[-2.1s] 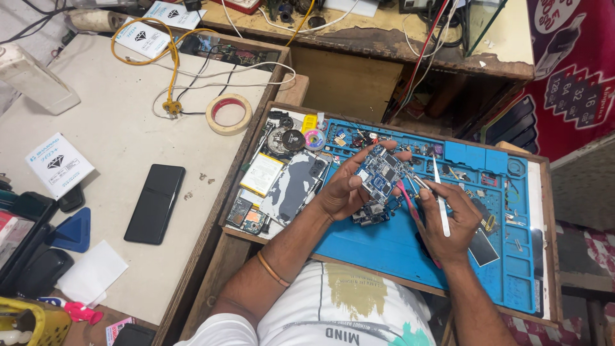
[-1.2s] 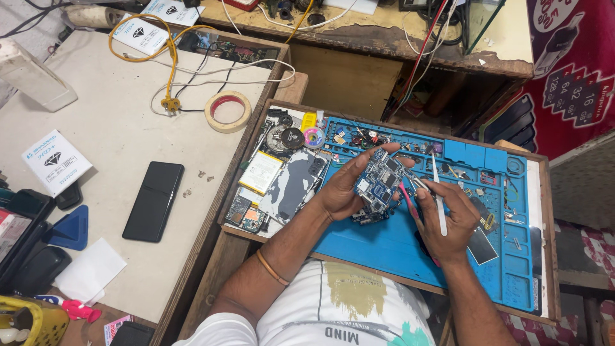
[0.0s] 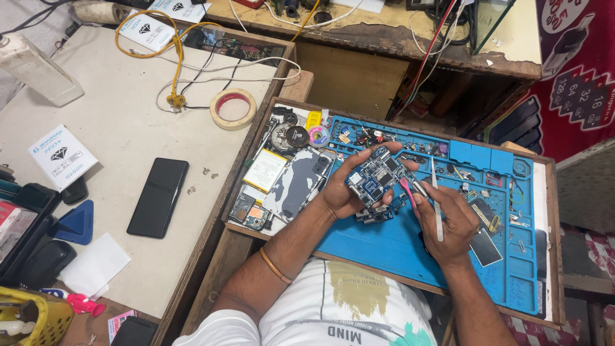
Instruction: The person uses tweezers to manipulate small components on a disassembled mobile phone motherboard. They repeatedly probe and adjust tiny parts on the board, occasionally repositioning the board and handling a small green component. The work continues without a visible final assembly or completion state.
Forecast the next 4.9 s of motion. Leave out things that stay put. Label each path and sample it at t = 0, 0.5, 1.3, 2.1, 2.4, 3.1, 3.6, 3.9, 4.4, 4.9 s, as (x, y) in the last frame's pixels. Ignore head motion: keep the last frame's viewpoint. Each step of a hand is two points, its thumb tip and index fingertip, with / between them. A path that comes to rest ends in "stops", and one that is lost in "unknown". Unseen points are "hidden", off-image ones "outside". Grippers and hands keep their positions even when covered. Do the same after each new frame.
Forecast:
blue phone motherboard: (377, 175) (384, 175) (368, 167) (362, 166) (364, 167) (375, 162) (382, 162) (382, 162) (396, 165) (389, 162)
silver tweezers: (436, 200) (439, 199) (421, 211) (417, 212) (417, 212) (433, 199) (441, 196) (441, 196) (456, 194) (445, 204)
left hand: (366, 148)/(401, 144) (369, 146)/(402, 141) (329, 137)/(394, 141) (322, 136)/(389, 147) (327, 135)/(392, 148) (338, 134)/(390, 133) (357, 145)/(386, 154) (356, 145)/(386, 155) (372, 155)/(398, 162) (375, 149)/(385, 146)
right hand: (416, 196)/(426, 184) (420, 195)/(428, 184) (394, 213)/(408, 199) (387, 221)/(401, 203) (386, 221)/(402, 202) (410, 198)/(421, 185) (420, 192)/(429, 181) (420, 191)/(428, 181) (438, 187)/(442, 179) (425, 201)/(431, 194)

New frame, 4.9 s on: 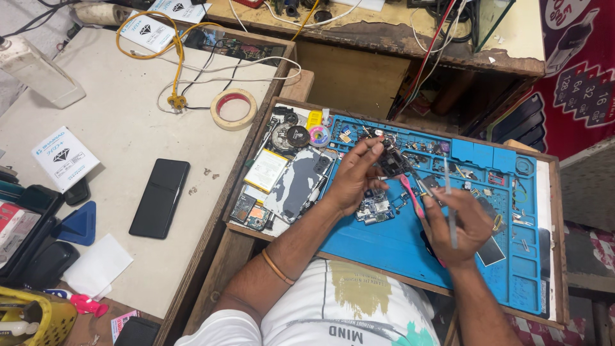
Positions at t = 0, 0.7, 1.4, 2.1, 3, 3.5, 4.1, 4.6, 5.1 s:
blue phone motherboard: (392, 160) (375, 156) (391, 171) (399, 181) (406, 198) (402, 203) (401, 205) (403, 204) (413, 201)
silver tweezers: (450, 202) (419, 211) (426, 194) (416, 206) (441, 202) (440, 202) (438, 201) (442, 194) (450, 196)
left hand: (379, 147)/(388, 143) (348, 139)/(384, 128) (363, 142)/(418, 166) (376, 154)/(419, 170) (405, 186)/(432, 188) (403, 182)/(417, 210) (401, 177)/(410, 213) (398, 178)/(402, 216) (407, 188)/(417, 176)
right hand: (429, 199)/(436, 192) (394, 214)/(403, 198) (430, 205)/(431, 188) (412, 206)/(412, 194) (416, 200)/(424, 192) (414, 201)/(422, 196) (413, 201)/(420, 192) (413, 202)/(425, 187) (427, 195)/(429, 188)

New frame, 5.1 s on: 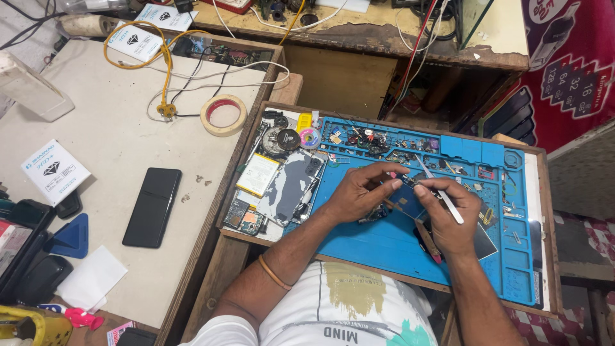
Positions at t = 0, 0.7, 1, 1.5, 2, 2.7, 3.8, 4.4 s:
blue phone motherboard: (405, 197) (405, 192) (406, 193) (405, 191) (405, 190) (406, 182) (393, 196) (393, 198)
silver tweezers: (440, 190) (442, 197) (445, 197) (443, 196) (441, 194) (443, 187) (422, 190) (421, 194)
left hand: (397, 185)/(406, 173) (392, 175)/(393, 166) (392, 176)/(393, 170) (389, 172)/(391, 168) (388, 173)/(390, 168) (388, 171)/(388, 164) (397, 184)/(396, 173) (398, 186)/(396, 174)
right hand: (418, 191)/(420, 184) (420, 188)/(417, 184) (424, 186)/(420, 183) (423, 186)/(418, 181) (423, 185)/(416, 180) (426, 188)/(428, 179) (407, 192)/(404, 181) (405, 194)/(402, 183)

